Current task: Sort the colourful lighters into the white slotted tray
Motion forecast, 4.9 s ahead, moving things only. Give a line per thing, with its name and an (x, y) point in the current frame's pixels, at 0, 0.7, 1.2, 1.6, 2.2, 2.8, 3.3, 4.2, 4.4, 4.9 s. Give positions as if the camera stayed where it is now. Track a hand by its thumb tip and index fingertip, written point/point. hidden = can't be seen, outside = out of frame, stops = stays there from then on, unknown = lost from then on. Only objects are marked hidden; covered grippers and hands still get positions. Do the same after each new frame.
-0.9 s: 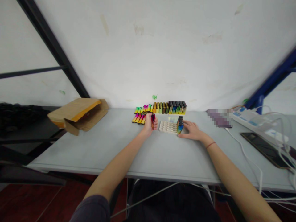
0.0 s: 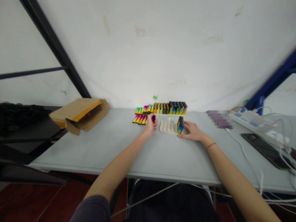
magenta and yellow lighter: (154, 120) (166, 119) (174, 118) (175, 119) stops
blue and yellow lighter: hidden (148, 120) (148, 120) (148, 120) (148, 120) (150, 119) (152, 118) (155, 116) stops

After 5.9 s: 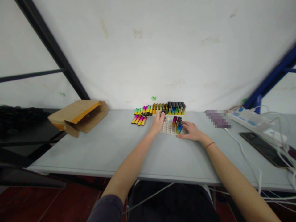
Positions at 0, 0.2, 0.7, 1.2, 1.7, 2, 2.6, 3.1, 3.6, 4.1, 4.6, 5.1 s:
blue and yellow lighter: (162, 115) (169, 117) (170, 120) stops
red and yellow lighter: (144, 121) (144, 121) (144, 121) (144, 121) (144, 121) (144, 120) (157, 117) (152, 117) (151, 116) (151, 116) (150, 115) (163, 113)
left hand: (164, 112)/(164, 113) (171, 116)/(171, 116) (172, 120)/(173, 117) (172, 119)/(172, 116) (157, 115)/(157, 114) (151, 120)/(149, 119) (155, 111)/(158, 114) (148, 106)/(154, 113) (149, 108)/(152, 116) (148, 108)/(152, 117) (147, 110)/(151, 116) (165, 113)/(165, 111)

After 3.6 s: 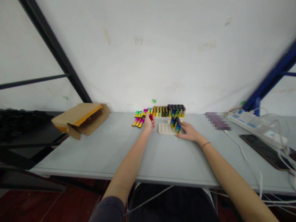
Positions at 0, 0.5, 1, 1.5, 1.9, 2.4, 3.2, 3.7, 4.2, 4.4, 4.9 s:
red and yellow lighter: (151, 118) (151, 119) (150, 118) (163, 115) (171, 122) (172, 124) stops
magenta and yellow lighter: (141, 123) (141, 123) (141, 123) (141, 123) (141, 123) (141, 123) (142, 123) (152, 115) (156, 117) stops
left hand: (149, 110)/(152, 118) (148, 110)/(153, 119) (147, 113)/(151, 118) (165, 115)/(165, 114) (172, 123)/(173, 120) (172, 124)/(173, 121) (148, 121)/(148, 121) (154, 115)/(153, 113) (155, 109)/(158, 118) (152, 110)/(156, 119) (151, 110)/(155, 120)

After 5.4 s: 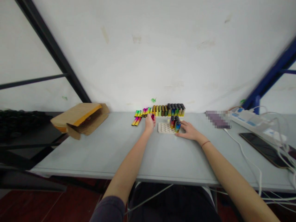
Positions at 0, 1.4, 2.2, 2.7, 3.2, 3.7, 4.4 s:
magenta and yellow lighter: (153, 118) (172, 124) stops
red and yellow lighter: (138, 121) (138, 121) (138, 122) (146, 119) (150, 118) stops
left hand: (150, 111)/(153, 118) (173, 125)/(175, 123) (146, 122)/(145, 121) (148, 121)/(149, 122) (145, 109)/(152, 115) (146, 111)/(150, 120) (147, 109)/(151, 120)

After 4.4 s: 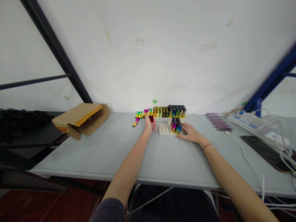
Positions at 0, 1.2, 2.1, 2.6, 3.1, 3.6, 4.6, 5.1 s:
red and yellow lighter: (152, 120) (172, 125) (174, 129) stops
magenta and yellow lighter: (136, 123) (136, 123) (136, 123) (139, 122) (152, 117) stops
left hand: (148, 110)/(153, 121) (177, 127)/(175, 124) (164, 120)/(166, 120) (143, 121)/(143, 120) (149, 109)/(152, 115) (149, 109)/(154, 118) (151, 112)/(153, 120) (152, 112)/(154, 120)

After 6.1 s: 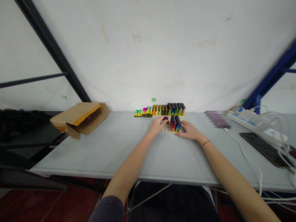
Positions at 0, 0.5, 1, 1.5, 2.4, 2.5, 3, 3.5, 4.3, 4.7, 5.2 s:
green and yellow lighter: (136, 113) (136, 113) (136, 113) (136, 112) (131, 114) (131, 114) (128, 118) (136, 121) (137, 122) (138, 122) (134, 122)
green and yellow lighter: (139, 113) (139, 113) (139, 113) (138, 112) (134, 114) (134, 114) (132, 118) (137, 120) (144, 123) stops
green and yellow lighter: hidden hidden hidden hidden hidden hidden (135, 119) (142, 125) (148, 122) stops
green and yellow lighter: hidden hidden hidden hidden hidden hidden (139, 120) (145, 125) (151, 121) stops
left hand: (168, 120)/(169, 119) (168, 120)/(170, 117) (142, 116)/(140, 111) (143, 116)/(141, 112) (142, 118)/(142, 113) (142, 118)/(142, 114) (139, 124)/(139, 121) (146, 128)/(146, 122) (142, 119)/(142, 116) (139, 122)/(140, 120) (135, 113)/(137, 115)

